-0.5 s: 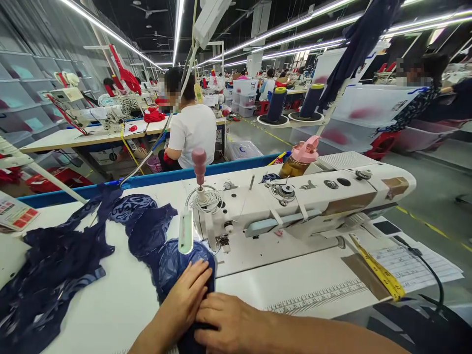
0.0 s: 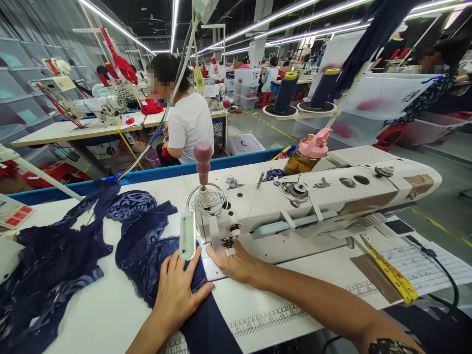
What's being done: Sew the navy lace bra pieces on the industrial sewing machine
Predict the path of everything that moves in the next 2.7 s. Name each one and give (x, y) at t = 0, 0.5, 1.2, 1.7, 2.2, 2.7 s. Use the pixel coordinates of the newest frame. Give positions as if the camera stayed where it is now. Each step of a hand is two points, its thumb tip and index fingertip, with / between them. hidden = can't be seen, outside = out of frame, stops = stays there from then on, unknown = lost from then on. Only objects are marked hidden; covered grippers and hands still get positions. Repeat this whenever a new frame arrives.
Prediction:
navy lace bra piece: (164, 265) (174, 252) (178, 258) (179, 258) (180, 253) (180, 253)
left hand: (207, 280)/(200, 250) (217, 264)/(211, 244) (207, 272)/(213, 256) (206, 272)/(212, 253) (205, 265)/(211, 249) (205, 257)/(210, 247)
right hand: (215, 252)/(208, 254) (220, 310)/(220, 300) (220, 300)/(218, 296) (219, 263)/(220, 257) (218, 283)/(214, 270) (218, 288)/(215, 276)

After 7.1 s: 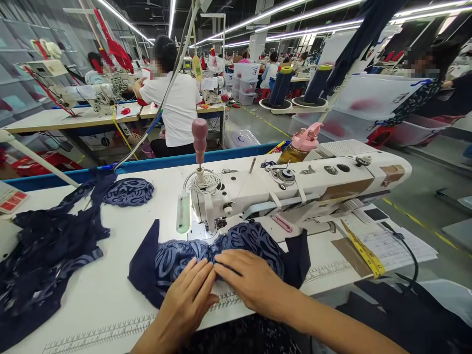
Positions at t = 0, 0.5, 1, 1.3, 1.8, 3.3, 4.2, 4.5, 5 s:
navy lace bra piece: (214, 256) (210, 258) (210, 259) (209, 257) (209, 256) (206, 259) (210, 260) (211, 265) (186, 293)
left hand: (214, 296)/(217, 275) (228, 300)/(219, 266) (227, 316)/(223, 273) (226, 301)/(221, 267) (214, 273)/(210, 257) (225, 290)/(219, 265) (205, 265)/(211, 257) (192, 246)/(198, 250) (167, 281)/(176, 285)
right hand: (232, 277)/(217, 268) (209, 248)/(213, 248) (200, 247)/(211, 240) (214, 247)/(213, 246) (220, 254)/(213, 253) (208, 246)/(210, 244) (228, 238)/(228, 236) (223, 298)/(216, 288) (204, 268)/(197, 268)

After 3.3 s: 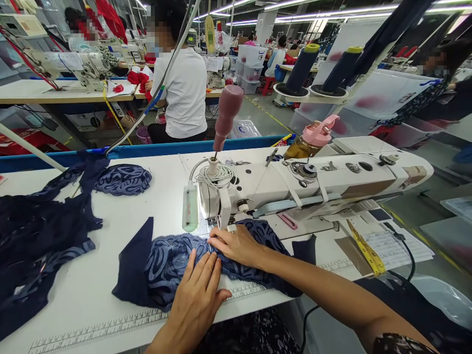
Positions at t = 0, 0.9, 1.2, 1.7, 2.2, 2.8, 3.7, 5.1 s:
navy lace bra piece: (209, 254) (212, 255) (217, 264) (190, 294) (196, 289) (180, 287) (152, 249) (161, 246)
left hand: (229, 287)/(223, 261) (208, 261)/(214, 253) (195, 242)/(202, 246) (168, 281)/(179, 286) (186, 271)/(194, 275) (180, 270)/(182, 277) (204, 273)/(202, 255) (200, 243)/(208, 235)
right hand: (211, 240)/(212, 238) (231, 233)/(231, 230) (232, 301)/(223, 290) (210, 268)/(202, 268) (218, 278)/(208, 268) (203, 272)/(200, 279) (206, 246)/(195, 245) (226, 248)/(211, 246)

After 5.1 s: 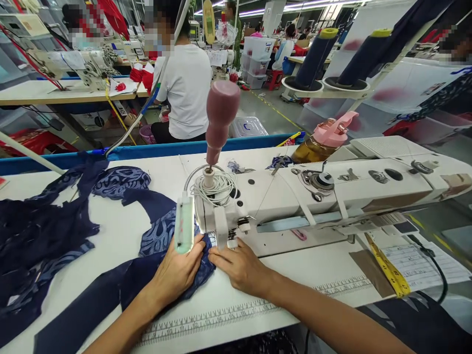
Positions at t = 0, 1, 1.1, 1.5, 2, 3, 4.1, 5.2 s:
navy lace bra piece: (156, 258) (156, 246) (155, 248) (155, 243) (153, 239) (151, 236) (154, 230) (140, 236)
pink thread snips: (299, 234) (299, 234) (299, 234) (299, 234) (299, 234) (299, 234) (299, 234) (288, 229)
left hand: (197, 255)/(207, 245) (199, 250)/(211, 241) (195, 253)/(212, 242) (191, 251)/(206, 240) (193, 246)/(211, 238) (194, 253)/(206, 241) (193, 241)/(200, 240) (174, 260)/(181, 262)
right hand: (226, 260)/(209, 258) (231, 263)/(215, 253) (232, 263)/(216, 254) (232, 261)/(214, 249) (232, 255)/(213, 245) (238, 250)/(226, 253) (241, 232)/(236, 238) (292, 230)/(290, 224)

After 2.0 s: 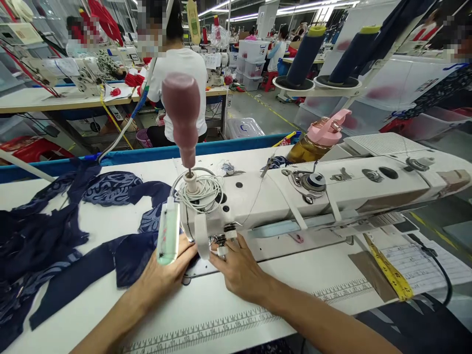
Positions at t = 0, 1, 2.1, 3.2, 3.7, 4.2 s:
navy lace bra piece: (142, 246) (141, 243) (143, 237) (129, 243) (128, 250) (128, 249)
pink thread snips: (296, 237) (296, 237) (296, 237) (283, 232) (230, 272) (189, 264)
left hand: (185, 252)/(203, 243) (186, 259)/(199, 246) (184, 246)/(193, 245) (164, 268)/(172, 269) stops
right hand: (226, 260)/(206, 250) (232, 255)/(219, 259) (234, 235)/(230, 243) (287, 232)/(286, 225) (239, 270)/(240, 267) (194, 258)/(203, 263)

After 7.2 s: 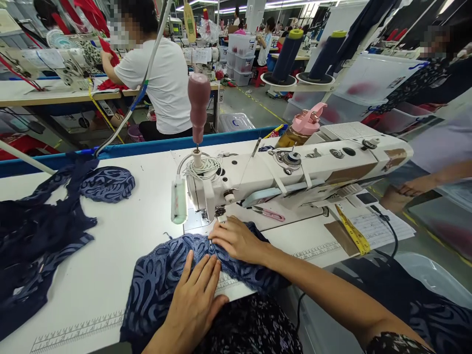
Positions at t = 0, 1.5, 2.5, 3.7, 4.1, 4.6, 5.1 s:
navy lace bra piece: (203, 258) (205, 253) (209, 249) (195, 259) (192, 277) (186, 278) (184, 279)
left hand: (226, 290)/(223, 263) (212, 275)/(218, 253) (195, 272)/(208, 253) (214, 253)/(222, 259) (199, 254)/(201, 249) (190, 260)/(189, 251) (195, 252)/(189, 259)
right hand: (213, 239)/(210, 241) (219, 258)/(210, 234) (231, 272)/(217, 234) (233, 244)/(229, 246) (219, 261)/(214, 254) (215, 254)/(211, 251) (210, 261)/(207, 257)

